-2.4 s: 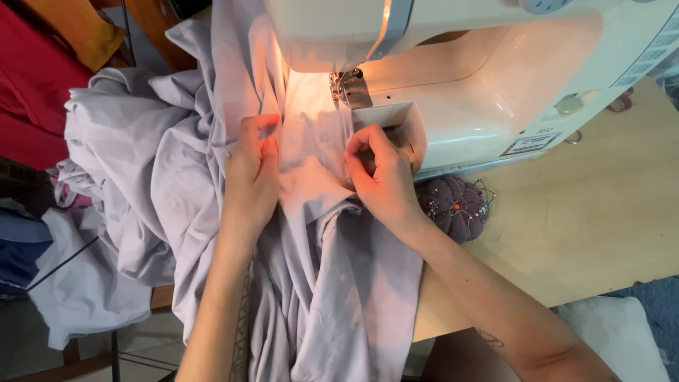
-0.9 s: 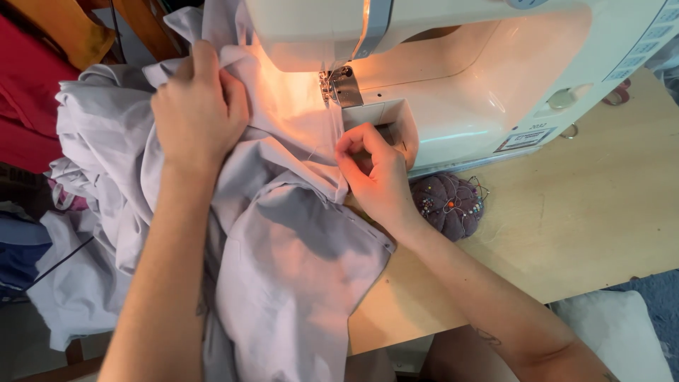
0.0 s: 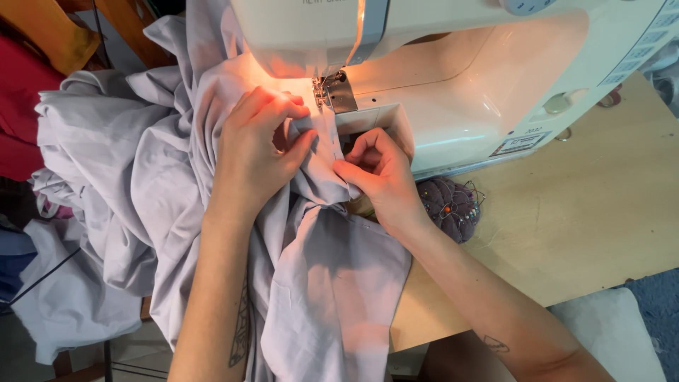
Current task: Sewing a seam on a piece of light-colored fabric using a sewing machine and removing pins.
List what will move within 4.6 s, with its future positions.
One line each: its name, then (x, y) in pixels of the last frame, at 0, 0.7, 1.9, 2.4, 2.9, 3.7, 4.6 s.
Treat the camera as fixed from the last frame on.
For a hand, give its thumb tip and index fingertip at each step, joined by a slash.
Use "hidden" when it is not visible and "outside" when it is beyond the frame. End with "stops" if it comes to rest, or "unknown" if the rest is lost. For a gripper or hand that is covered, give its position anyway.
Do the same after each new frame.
sewing pin: hidden hidden (333, 155) (336, 154) (340, 150) (420, 184) (425, 192)
left hand: (307, 134)/(299, 120) (336, 130)/(299, 115) (326, 120)/(295, 107) (322, 128)/(298, 104) (322, 129)/(298, 105) (320, 141)/(298, 109) (319, 138)/(298, 108)
right hand: (336, 165)/(359, 161) (338, 163)/(357, 164) (343, 162)/(336, 160) (342, 166)/(340, 163) (354, 162)/(336, 149) (440, 184)/(431, 194) (455, 194)/(458, 201)

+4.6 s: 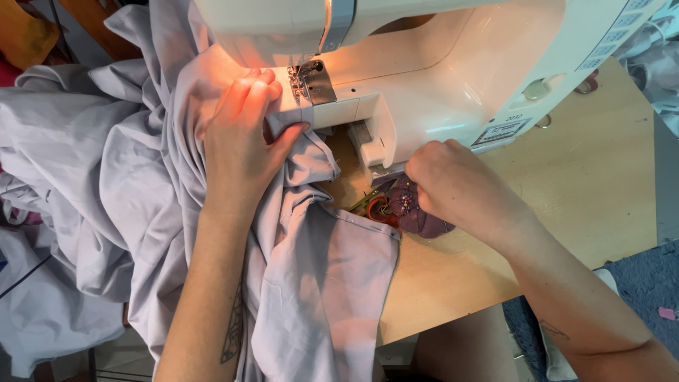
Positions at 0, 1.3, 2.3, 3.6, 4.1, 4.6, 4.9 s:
right hand: (439, 183)/(442, 190) (310, 167)/(318, 143) (305, 166)/(320, 178) (309, 156)/(323, 171) (304, 157)/(324, 173) (309, 153)/(324, 169) (296, 170)/(322, 185)

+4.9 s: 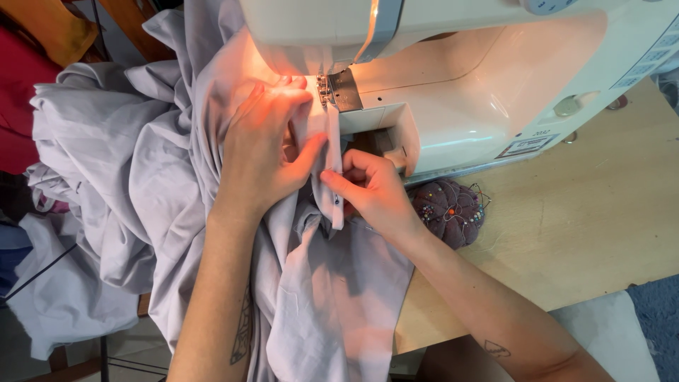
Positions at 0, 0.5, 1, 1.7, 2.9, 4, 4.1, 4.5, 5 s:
sewing pin: (335, 195) (335, 195) hidden hidden hidden hidden hidden (348, 156) (391, 158)
left hand: (318, 135)/(306, 102) (339, 136)/(309, 114) (339, 142)/(309, 110) (332, 138)/(314, 100) (332, 129)/(313, 110) (335, 128)/(309, 100) (332, 125)/(310, 101) stops
right hand: (323, 173)/(348, 190) (328, 170)/(357, 185) (329, 168)/(361, 181) (331, 162)/(354, 180) (333, 163)/(345, 185) (336, 162)/(361, 187) (341, 160)/(337, 181) (358, 161)/(350, 161) (404, 162)/(400, 169)

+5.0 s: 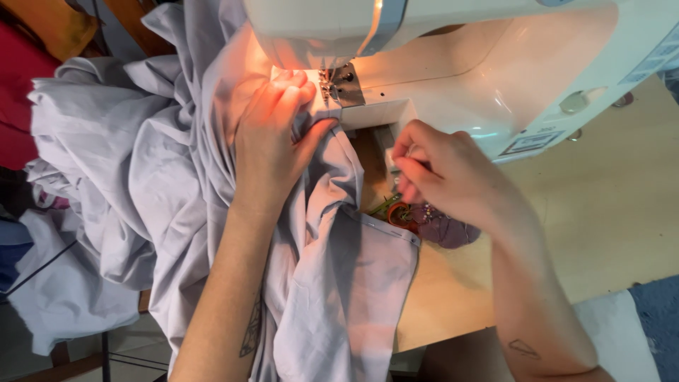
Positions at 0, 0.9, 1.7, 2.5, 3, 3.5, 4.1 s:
sewing pin: (394, 157) (420, 189) hidden hidden hidden hidden hidden
left hand: (333, 120)/(310, 101) (333, 119)/(311, 100) (325, 125)/(311, 100) (331, 125)/(311, 101) (337, 121)/(312, 100) (314, 114)/(311, 84) (300, 162)/(310, 122)
right hand: (406, 161)/(403, 168) (435, 191)/(450, 196) (335, 172)/(343, 154) (335, 175)/(337, 191) (335, 174)/(341, 191) (337, 167)/(345, 186) (338, 166)/(345, 186)

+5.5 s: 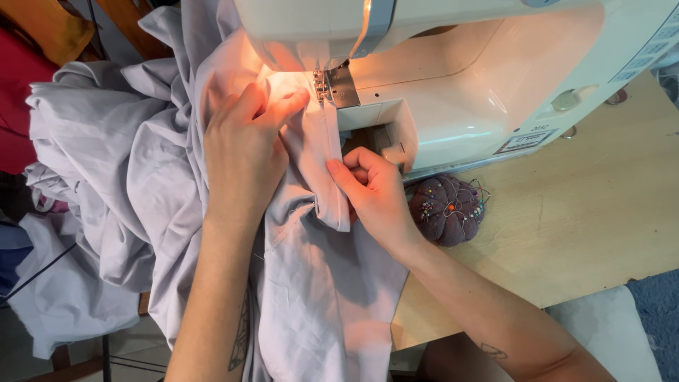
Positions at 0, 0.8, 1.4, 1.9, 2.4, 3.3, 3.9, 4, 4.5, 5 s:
left hand: (257, 130)/(300, 95) (262, 127)/(296, 91) (261, 133)/(297, 83) (259, 132)/(288, 82) (273, 133)/(308, 110) (315, 126)/(308, 97) (334, 139)/(304, 99) (335, 139)/(303, 99) (337, 134)/(301, 94) (333, 124)/(299, 90)

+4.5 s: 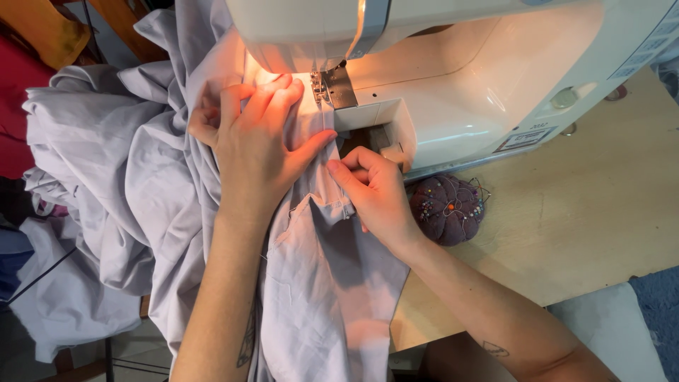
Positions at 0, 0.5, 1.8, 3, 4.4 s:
left hand: (334, 134)/(297, 95) (331, 124)/(295, 90) (256, 147)/(282, 93) (331, 133)/(298, 106) (326, 130)/(306, 116)
right hand: (333, 162)/(345, 186) (329, 170)/(343, 191) (333, 176)/(338, 191) stops

